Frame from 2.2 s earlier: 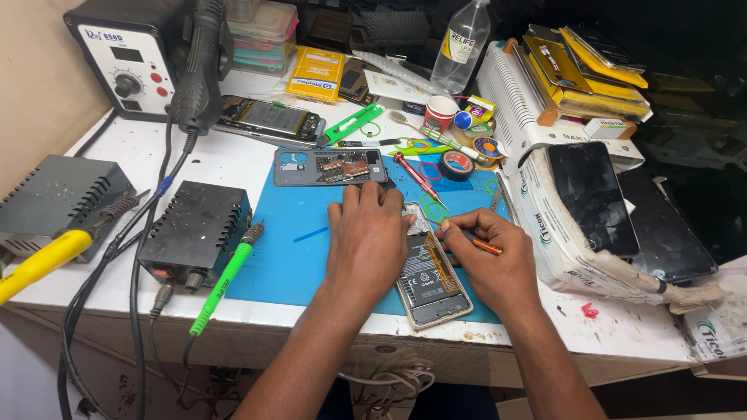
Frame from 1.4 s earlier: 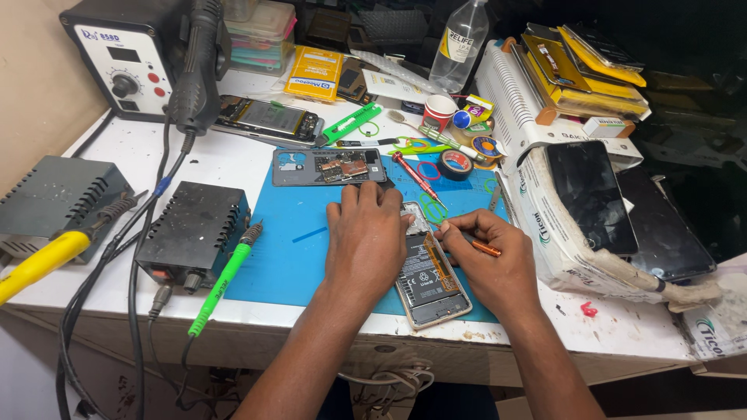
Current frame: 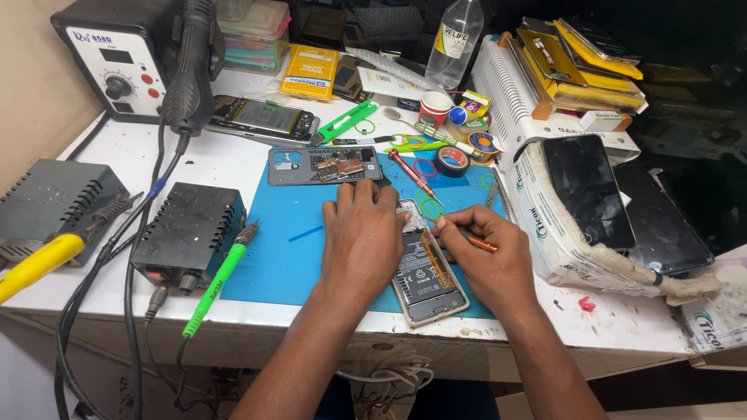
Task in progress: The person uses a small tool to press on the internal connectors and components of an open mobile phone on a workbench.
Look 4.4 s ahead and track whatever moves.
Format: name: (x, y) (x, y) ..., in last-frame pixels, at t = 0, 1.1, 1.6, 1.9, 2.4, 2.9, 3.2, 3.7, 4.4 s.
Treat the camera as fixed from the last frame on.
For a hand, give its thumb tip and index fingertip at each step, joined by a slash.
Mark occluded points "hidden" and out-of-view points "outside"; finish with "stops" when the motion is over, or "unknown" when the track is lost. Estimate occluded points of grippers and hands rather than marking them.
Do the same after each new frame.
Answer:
small orange-handled precision tool: (477, 243) (475, 241) (458, 226) (462, 235) (468, 249) (517, 232) (477, 238) (473, 247) (471, 245)
left hand: (405, 216)/(392, 202) (407, 217)/(393, 205) (409, 218)/(394, 207) (408, 218)/(394, 206) (394, 224)/(390, 208) (384, 215)/(375, 207) (405, 218)/(391, 209) stops
right hand: (442, 223)/(440, 225) (441, 223)/(439, 224) (430, 217)/(432, 207) (425, 221)/(435, 208) (443, 235)/(448, 219) (487, 199)/(475, 195) (441, 228)/(441, 217) (439, 232)/(439, 232) (438, 231)/(440, 231)

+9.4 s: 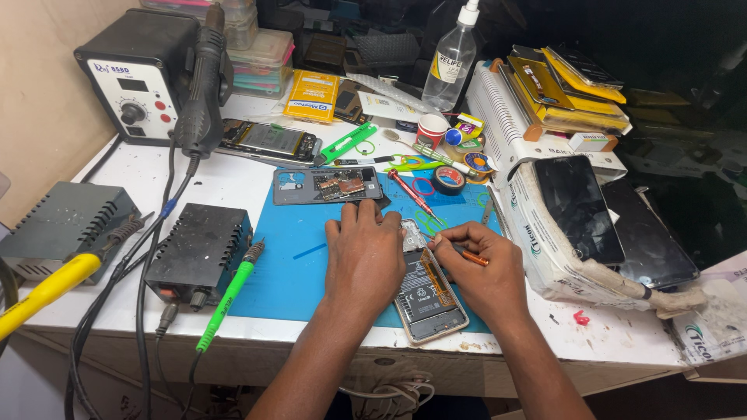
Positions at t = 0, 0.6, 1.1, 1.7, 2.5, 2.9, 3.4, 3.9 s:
small orange-handled precision tool: (469, 255) (469, 256) (467, 252) (488, 255) (479, 256) (467, 244) (472, 253) (467, 252)
left hand: (402, 234)/(394, 226) (403, 234)/(396, 225) (403, 234)/(395, 228) (407, 228)/(409, 209) (350, 189)/(329, 188) (396, 237)/(391, 222) (388, 242)/(400, 224) (385, 245)/(401, 224)

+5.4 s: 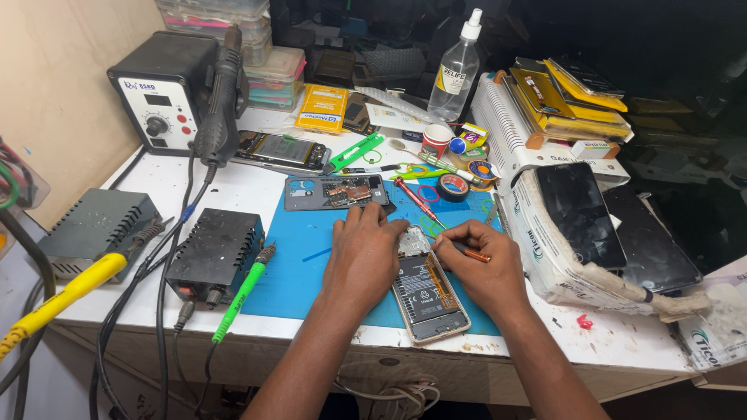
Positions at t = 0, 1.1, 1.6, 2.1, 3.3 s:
small orange-handled precision tool: (472, 253) (470, 252) (470, 252) (460, 242) (498, 239)
right hand: (440, 243)/(441, 243) (438, 243)/(439, 241) (438, 242)/(439, 241) (430, 229)/(429, 221) (462, 229)/(471, 222)

